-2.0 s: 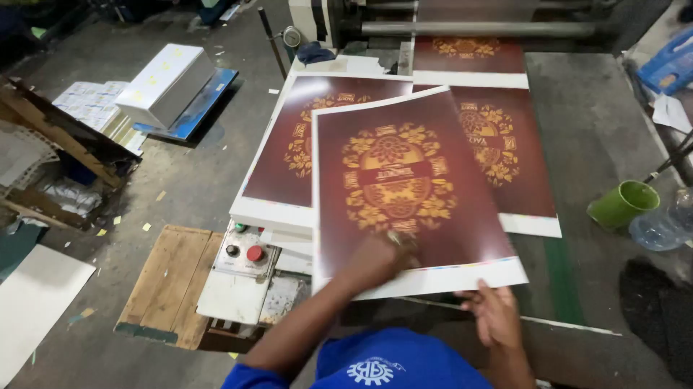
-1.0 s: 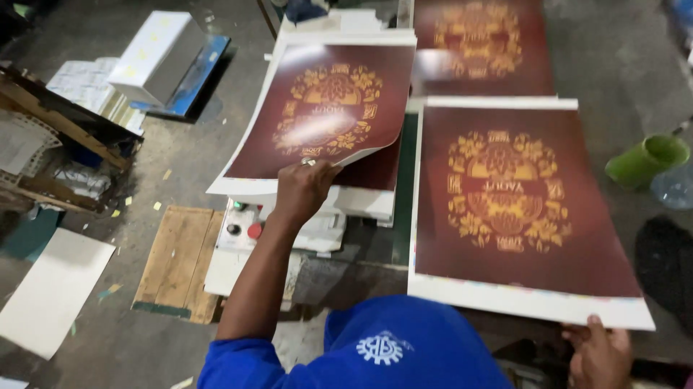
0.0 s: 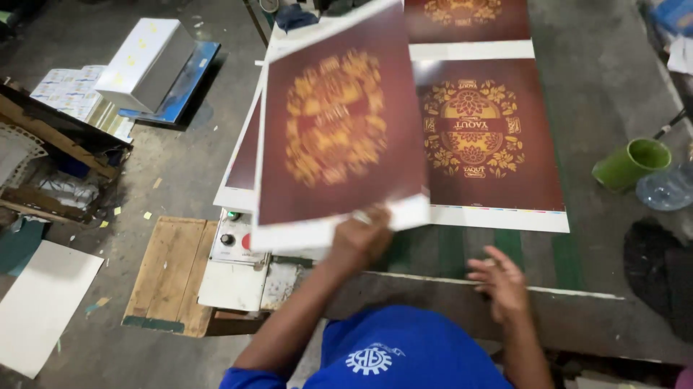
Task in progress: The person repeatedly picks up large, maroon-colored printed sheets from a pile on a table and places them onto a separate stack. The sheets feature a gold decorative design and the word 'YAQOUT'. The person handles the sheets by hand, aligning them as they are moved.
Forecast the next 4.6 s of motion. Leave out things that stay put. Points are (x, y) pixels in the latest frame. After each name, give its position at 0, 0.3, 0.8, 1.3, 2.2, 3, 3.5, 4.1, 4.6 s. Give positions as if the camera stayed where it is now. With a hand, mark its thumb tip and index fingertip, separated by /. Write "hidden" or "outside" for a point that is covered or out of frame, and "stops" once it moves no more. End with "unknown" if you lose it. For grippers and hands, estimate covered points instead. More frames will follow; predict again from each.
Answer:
maroon sheet with gold design: (334, 119) (370, 154) (470, 168) (493, 187) (475, 74) (475, 74) (475, 74) hidden hidden
maroon sheet with gold design: (246, 146) (246, 146) (246, 146) (329, 124) (341, 136) (478, 171) (501, 187) (488, 171) (482, 75)
maroon sheet with gold design: hidden hidden hidden hidden (252, 130) (252, 130) (333, 101) (339, 119) (345, 118)
left hand: (383, 226)/(385, 214) (439, 271)/(436, 252) (353, 235)/(341, 189) (329, 178)/(327, 177) (394, 237)/(391, 223) (347, 216)/(341, 185) (323, 163)/(320, 162) (342, 196)/(342, 194) (358, 218)/(359, 209)
right hand: (488, 262)/(489, 248) (461, 256)/(452, 248) (560, 292)/(562, 282) (581, 316)/(584, 308) (510, 265)/(509, 253) (565, 294)/(568, 286) (581, 318)/(585, 311) (559, 292)/(561, 285) (514, 261)/(516, 250)

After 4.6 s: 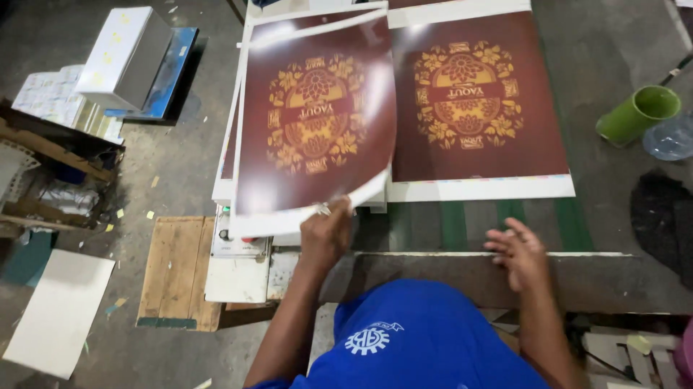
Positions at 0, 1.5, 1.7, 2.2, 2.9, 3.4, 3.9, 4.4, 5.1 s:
maroon sheet with gold design: (316, 111) (474, 165) (466, 159) (457, 41) (457, 41) (457, 41) (457, 41) hidden hidden
maroon sheet with gold design: hidden (301, 98) (311, 115) (324, 124) (456, 154) (502, 166) (484, 162) (439, 31) (439, 31)
maroon sheet with gold design: hidden hidden hidden (233, 129) (233, 129) (308, 101) (318, 119) (326, 129) (428, 142)
left hand: (346, 211)/(346, 201) (301, 167)/(300, 167) (322, 184)/(323, 181) (360, 210)/(358, 201) (346, 189)/(344, 173) (312, 180)/(318, 177) (324, 187)/(325, 185) (367, 206)/(363, 200) (349, 187)/(349, 179)
right hand: (509, 232)/(511, 220) (565, 278)/(565, 270) (548, 269)/(548, 263) (504, 238)/(507, 224) (540, 254)/(542, 245) (580, 275)/(585, 264) (556, 263)/(557, 254) (510, 238)/(514, 226) (524, 249)/(523, 239)

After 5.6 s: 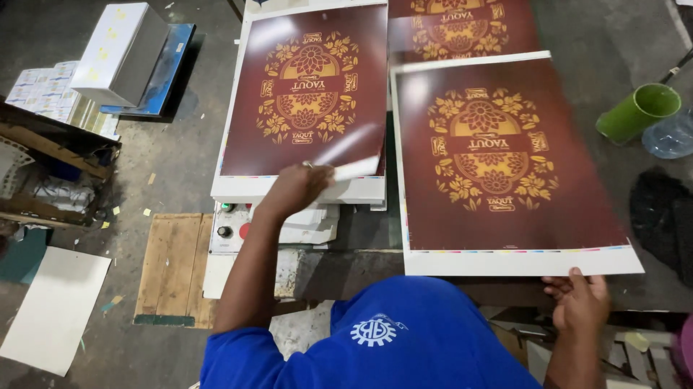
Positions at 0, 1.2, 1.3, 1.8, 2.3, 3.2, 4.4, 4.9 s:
maroon sheet with gold design: (489, 144) (464, 91) (464, 91) (464, 91) (464, 91) (464, 91) hidden hidden
maroon sheet with gold design: (310, 85) (327, 123) (347, 133) (432, 130) (474, 143) (464, 121) outside outside
maroon sheet with gold design: hidden (239, 103) (239, 103) (239, 103) (239, 103) (300, 92) (402, 108) (474, 134)
maroon sheet with gold design: hidden hidden hidden hidden hidden hidden (279, 83) (301, 87)
left hand: (332, 186)/(332, 173) (395, 213)/(393, 205) (426, 233)/(423, 224) (360, 178)/(362, 171) (329, 195)/(325, 166) (304, 160)/(297, 168) (358, 192)/(352, 179) (328, 194)/(320, 173)
right hand: (573, 267)/(574, 257) (493, 226)/(491, 213) (472, 231)/(457, 222) (526, 239)/(528, 229) (564, 262)/(566, 251) (547, 217)/(547, 211) (498, 210)/(496, 203) (554, 246)/(555, 239)

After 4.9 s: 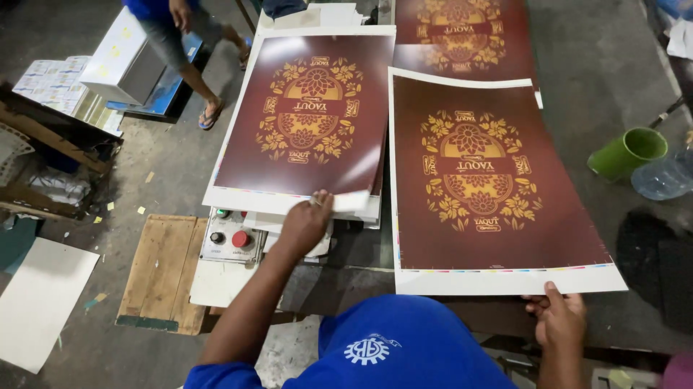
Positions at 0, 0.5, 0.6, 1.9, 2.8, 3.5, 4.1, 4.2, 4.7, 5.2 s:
maroon sheet with gold design: (476, 168) (473, 161) (470, 151) (459, 44) hidden hidden hidden hidden hidden hidden
maroon sheet with gold design: (311, 108) (314, 111) (316, 112) (450, 153) (480, 167) (458, 36) stops
maroon sheet with gold design: hidden hidden hidden (307, 110) (316, 108) (297, 143) (405, 146) (433, 150) (449, 172) (467, 136)
maroon sheet with gold design: hidden hidden hidden hidden hidden (190, 114) (190, 114) (190, 114) (190, 114) (320, 91)
left hand: (328, 213)/(322, 192) (333, 214)/(327, 207) (331, 213)/(329, 206) (341, 235)/(325, 196) (328, 210)/(329, 203) (376, 244)/(372, 226) (313, 208)/(310, 190) (320, 212)/(307, 181) (317, 193)/(313, 171) (300, 173)/(301, 166)
right hand: (548, 283)/(549, 276) (529, 273)/(531, 265) (525, 257)/(525, 250) (549, 270)/(551, 262) (565, 283)/(571, 272) (436, 250)/(434, 236) (512, 271)/(523, 258) (534, 280)/(551, 261) (560, 296)/(566, 290) (533, 242)/(535, 236)

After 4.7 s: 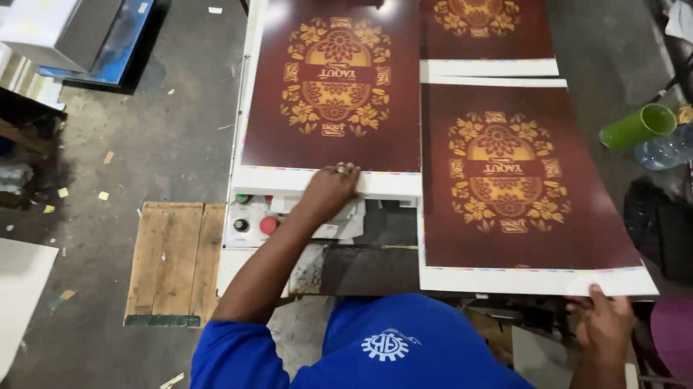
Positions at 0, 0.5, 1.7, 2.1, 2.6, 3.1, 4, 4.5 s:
maroon sheet with gold design: (504, 170) (535, 135) (551, 28) (551, 28) (551, 28) hidden hidden hidden
maroon sheet with gold design: (338, 76) (364, 86) (506, 138) (520, 160) (528, 158) (534, 27) stops
maroon sheet with gold design: hidden hidden (347, 81) (353, 84) (369, 89) (364, 79) (582, 151) (622, 174)
maroon sheet with gold design: hidden hidden hidden hidden hidden (409, 105) (409, 105) (376, 98)
left hand: (359, 191)/(353, 167) (353, 173)/(355, 166) (376, 201)/(358, 168) (347, 167)/(350, 167) (359, 205)/(359, 189) (337, 190)/(342, 170) (388, 229)/(373, 180) (369, 177)/(368, 176)
right hand: (592, 285)/(596, 279) (567, 235)/(566, 228) (565, 247)/(566, 237) (576, 272)/(576, 265) (566, 271)/(566, 263) (532, 247)/(540, 236) (570, 262)/(569, 253) (590, 285)/(591, 277)

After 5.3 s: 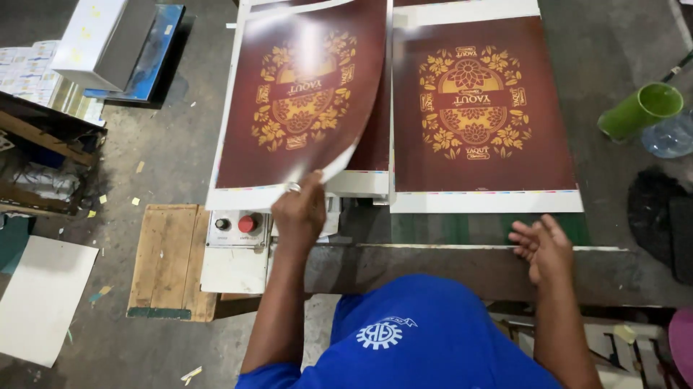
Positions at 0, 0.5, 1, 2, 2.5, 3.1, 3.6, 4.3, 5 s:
maroon sheet with gold design: (303, 92) (357, 123) (471, 138) (476, 132) (450, 4) (450, 4) (450, 4) (450, 4) hidden
maroon sheet with gold design: hidden (249, 87) (249, 87) (311, 86) (322, 105) (438, 126) (486, 139) (472, 118) (447, 69)
maroon sheet with gold design: hidden hidden hidden hidden (227, 122) (227, 122) (292, 82) (299, 73) (329, 135)
left hand: (318, 185)/(319, 175) (435, 241)/(433, 218) (330, 196)/(315, 160) (322, 182)/(322, 172) (383, 213)/(381, 197) (348, 201)/(333, 167) (312, 162)/(309, 167) (314, 172)/(315, 162) (429, 246)/(424, 222)
right hand: (535, 223)/(539, 215) (463, 224)/(456, 214) (565, 256)/(571, 242) (555, 239)/(560, 228) (465, 226)/(464, 211) (532, 235)/(533, 228) (572, 260)/(578, 246) (537, 231)/(541, 223) (439, 232)/(428, 223)

